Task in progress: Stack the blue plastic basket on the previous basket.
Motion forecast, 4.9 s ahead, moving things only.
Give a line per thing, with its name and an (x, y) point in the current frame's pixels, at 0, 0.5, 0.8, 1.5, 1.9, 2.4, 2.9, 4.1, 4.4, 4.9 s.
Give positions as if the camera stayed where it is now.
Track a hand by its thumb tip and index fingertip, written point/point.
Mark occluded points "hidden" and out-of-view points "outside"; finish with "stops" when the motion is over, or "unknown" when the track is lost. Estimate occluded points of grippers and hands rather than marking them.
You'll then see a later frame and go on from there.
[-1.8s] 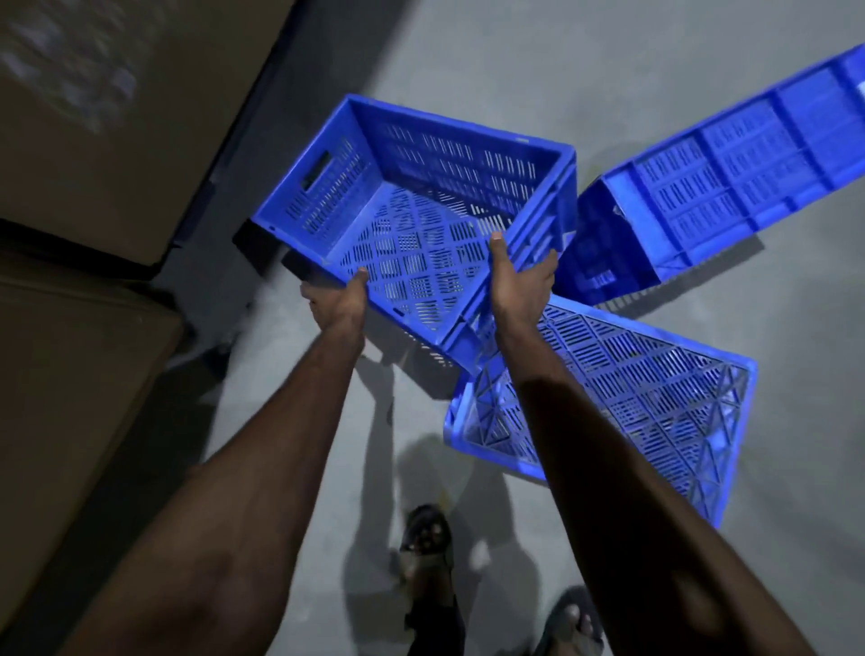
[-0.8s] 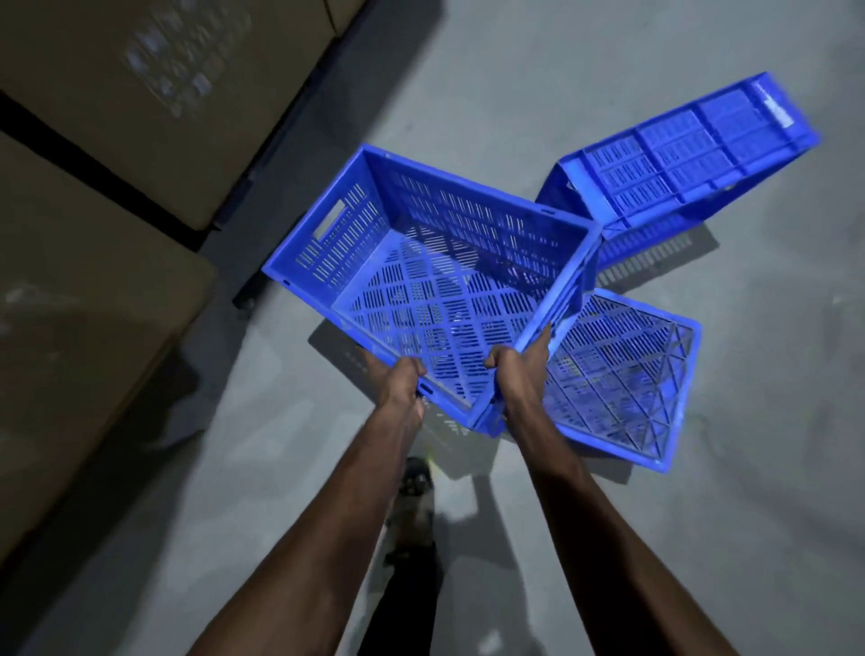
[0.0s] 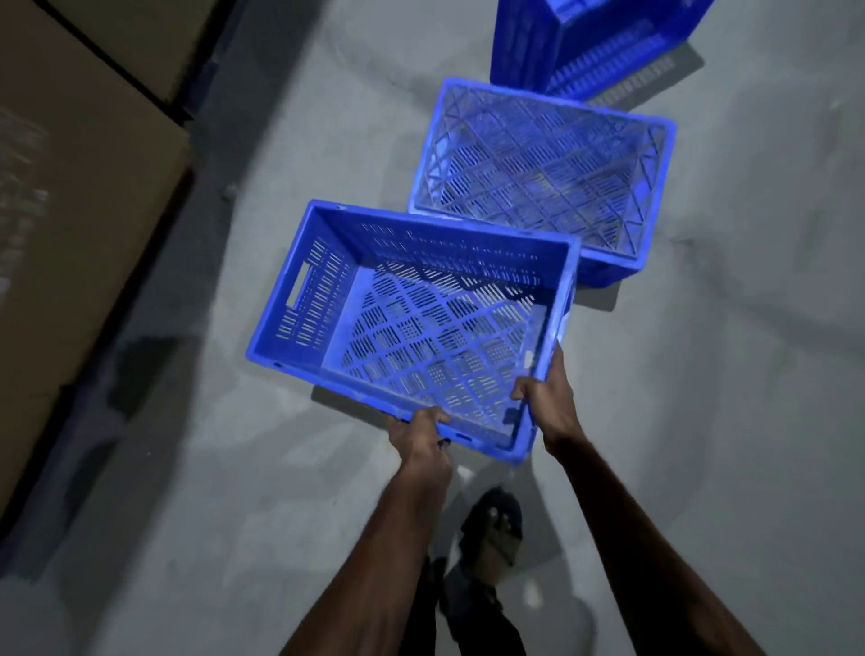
blue plastic basket: (423, 329) (432, 345) (435, 347) (434, 352) (440, 353) (450, 364) (452, 362) (452, 404) (467, 494) hidden
left hand: (444, 420)/(411, 398) (446, 431)/(442, 424) (424, 420)/(387, 432) (323, 325)/(297, 315) (354, 336)/(328, 341) (364, 377)/(328, 367) (345, 330)/(340, 340) (282, 328)/(325, 380) (136, 346)/(248, 425) unknown
right hand: (516, 392)/(536, 339) (511, 416)/(525, 381) (521, 414)/(550, 396) (532, 406)/(554, 398) (517, 395)/(551, 389) (550, 379)/(578, 370) (594, 343)/(579, 357) (627, 351)/(592, 397) (842, 405)/(733, 480) unknown

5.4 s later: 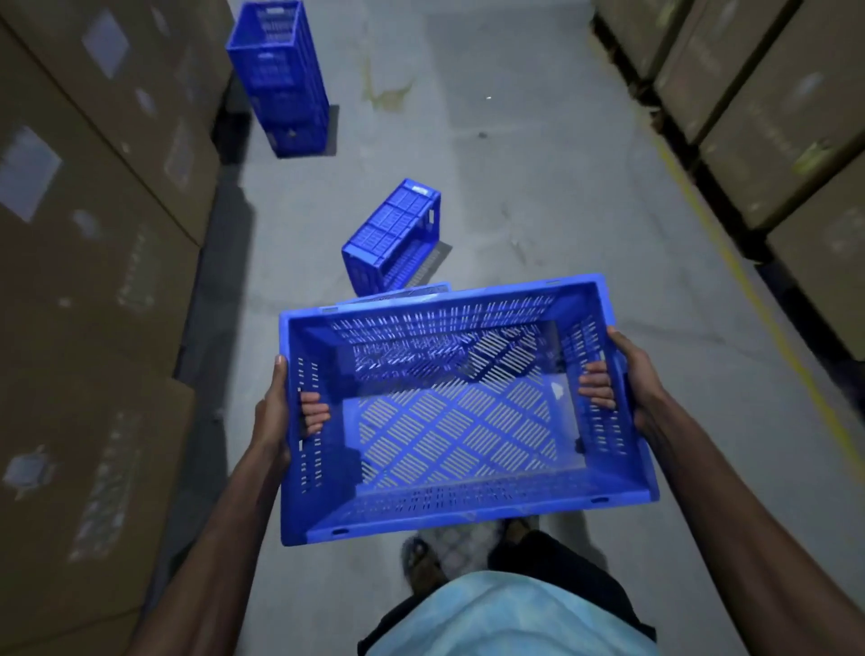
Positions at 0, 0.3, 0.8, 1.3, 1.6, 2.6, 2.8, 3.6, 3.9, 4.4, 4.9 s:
blue plastic basket: (459, 410) (508, 376) (636, 295) (677, 207) (677, 142) outside outside outside outside outside outside
left hand: (281, 352)/(315, 396) (346, 308)/(370, 353) (506, 219)/(519, 263) (570, 140)/(581, 178) (572, 89)/(585, 123) outside outside outside outside outside outside
right hand: (604, 331)/(587, 372) (658, 306)/(636, 347) (789, 231)/(760, 271) (811, 149)/(789, 183) (792, 81)/(778, 109) outside outside outside outside outside outside

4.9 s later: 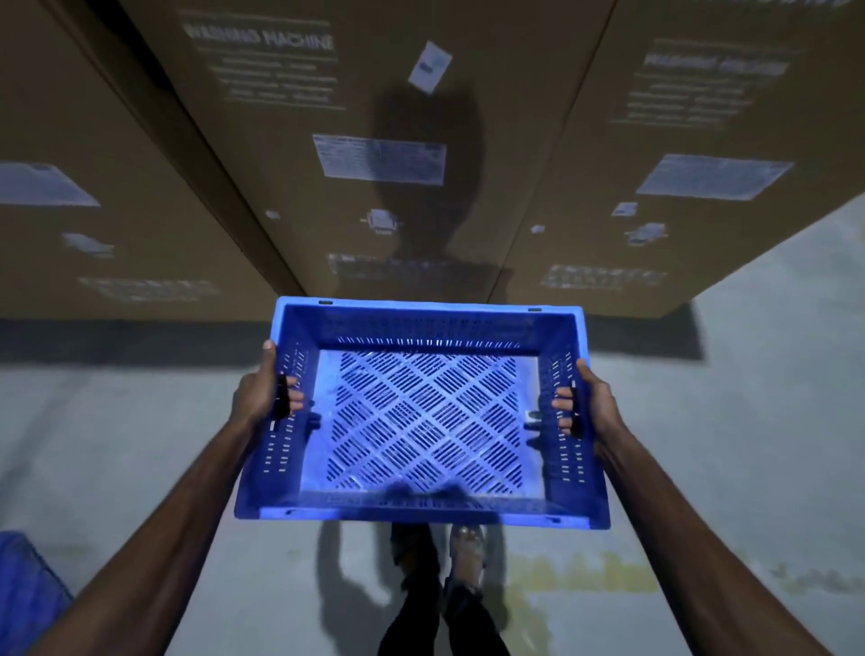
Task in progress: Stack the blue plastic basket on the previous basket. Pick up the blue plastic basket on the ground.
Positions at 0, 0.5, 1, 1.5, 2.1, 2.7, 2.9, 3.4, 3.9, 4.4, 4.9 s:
blue plastic basket: (427, 411) (427, 367) (427, 368) (428, 375) (428, 375) (428, 375) (428, 375) (429, 373) (432, 399) (443, 393) (448, 396)
left hand: (273, 335)/(295, 383) (294, 302)/(313, 346) (261, 317)/(269, 359) (398, 495)/(392, 513) outside (397, 655)/outside (384, 531)/(371, 503) (399, 465)/(395, 432) (389, 497)/(397, 477) (403, 495)/(411, 478) (409, 502)/(418, 481)
right hand: (572, 361)/(565, 395) (556, 324)/(546, 355) (567, 336)/(563, 359) (546, 458)/(544, 461) outside outside/(522, 648) (502, 520)/(508, 511) (467, 472)/(473, 437) (474, 508)/(476, 487) (486, 514)/(499, 500) (493, 522)/(497, 498)

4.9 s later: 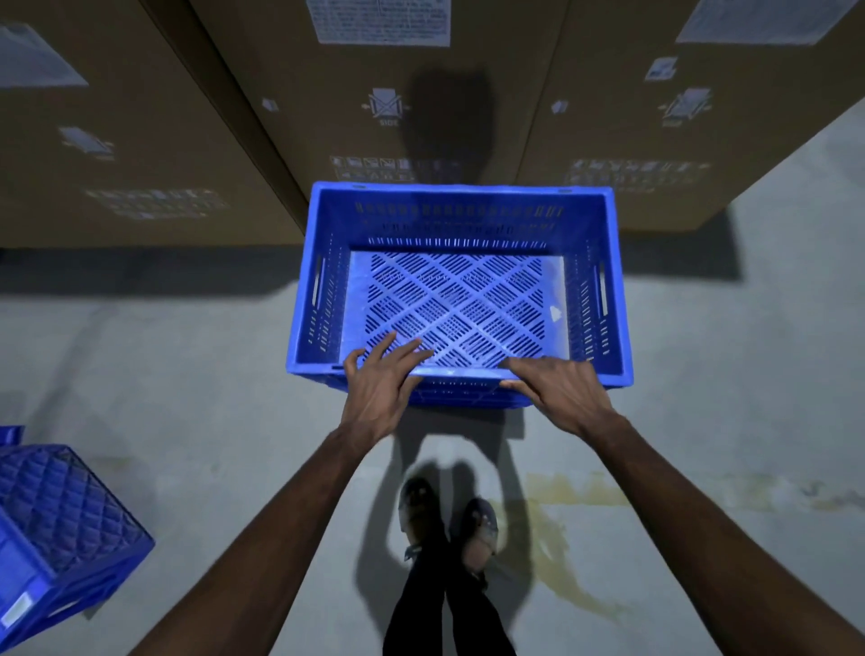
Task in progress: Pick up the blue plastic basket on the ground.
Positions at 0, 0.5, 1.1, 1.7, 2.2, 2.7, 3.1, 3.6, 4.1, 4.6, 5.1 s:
blue plastic basket: (459, 289) (459, 280) (461, 268) (461, 268) (461, 268) (461, 268) hidden hidden hidden hidden hidden
left hand: (416, 371)/(426, 353) (417, 359)/(427, 339) (425, 380)/(415, 339) outside/(344, 626) outside outside outside outside outside outside outside
right hand: (503, 383)/(509, 367) (501, 371)/(505, 353) (518, 379)/(527, 338) (446, 641)/(461, 569) outside outside outside outside outside outside outside

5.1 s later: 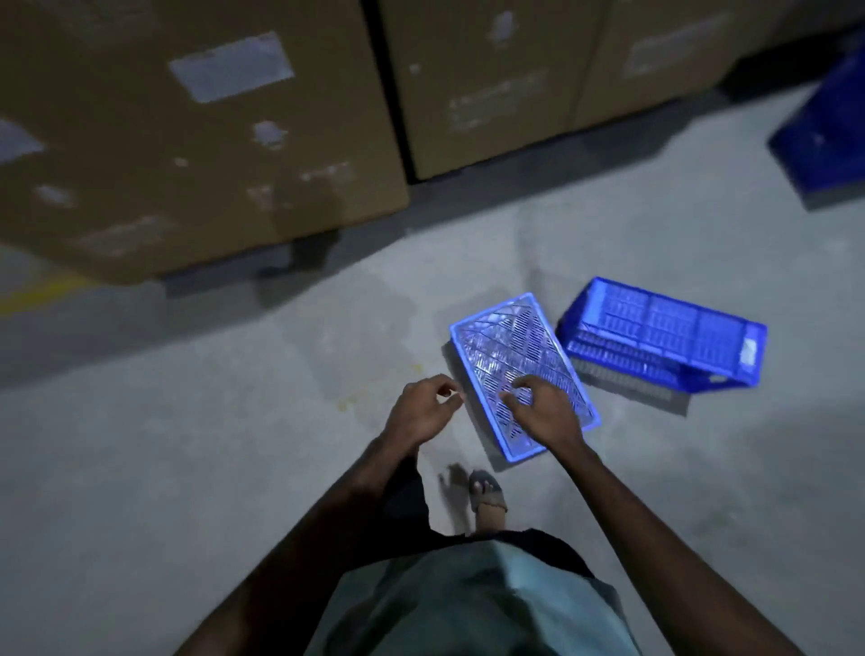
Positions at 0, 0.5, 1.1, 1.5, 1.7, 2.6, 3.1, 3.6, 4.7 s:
blue plastic basket: (520, 372) (520, 372) (522, 375) (520, 372) (523, 374) (518, 391) (516, 388) (506, 397) (502, 397)
left hand: (462, 399)/(457, 397) (477, 341)/(468, 345) (492, 325)/(483, 321) (516, 307)/(504, 309) (515, 301)/(513, 305) (452, 319)/(467, 333) (509, 301)/(498, 306) (482, 324)/(482, 325) (489, 326)/(476, 321)
right hand: (502, 395)/(511, 392) (537, 407)/(535, 415) (564, 430)/(564, 439) (589, 420)/(581, 433) (594, 424)/(584, 422) (565, 488)/(558, 468) (611, 446)/(605, 455) (560, 456)/(559, 455) (566, 454)/(557, 451)

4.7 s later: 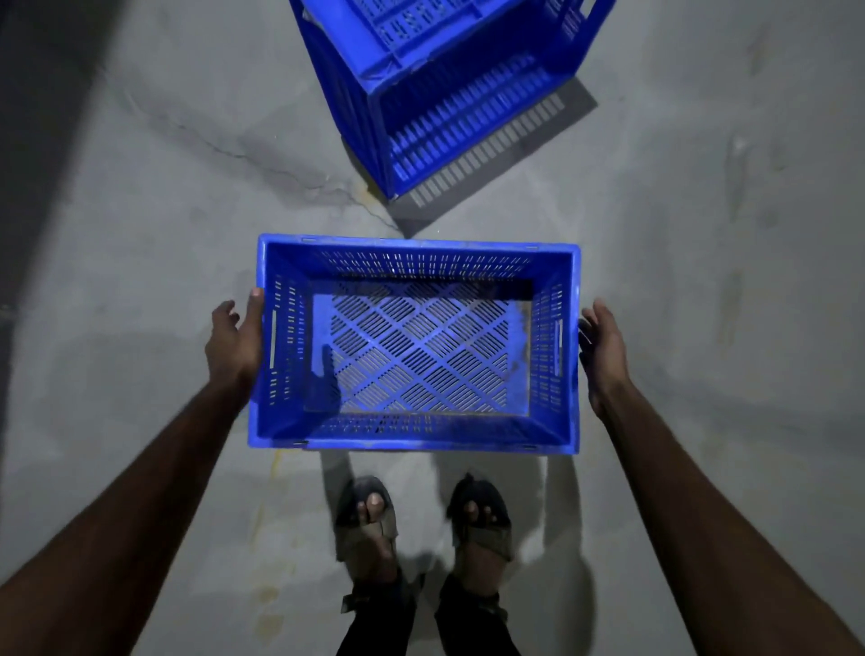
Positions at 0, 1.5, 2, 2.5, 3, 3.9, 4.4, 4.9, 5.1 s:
blue plastic basket: (418, 345) (454, 465) hidden hidden hidden hidden hidden hidden hidden
left hand: (255, 288)/(239, 305) outside/(86, 478) unknown
right hand: (591, 304)/(567, 314) outside/(739, 407) unknown

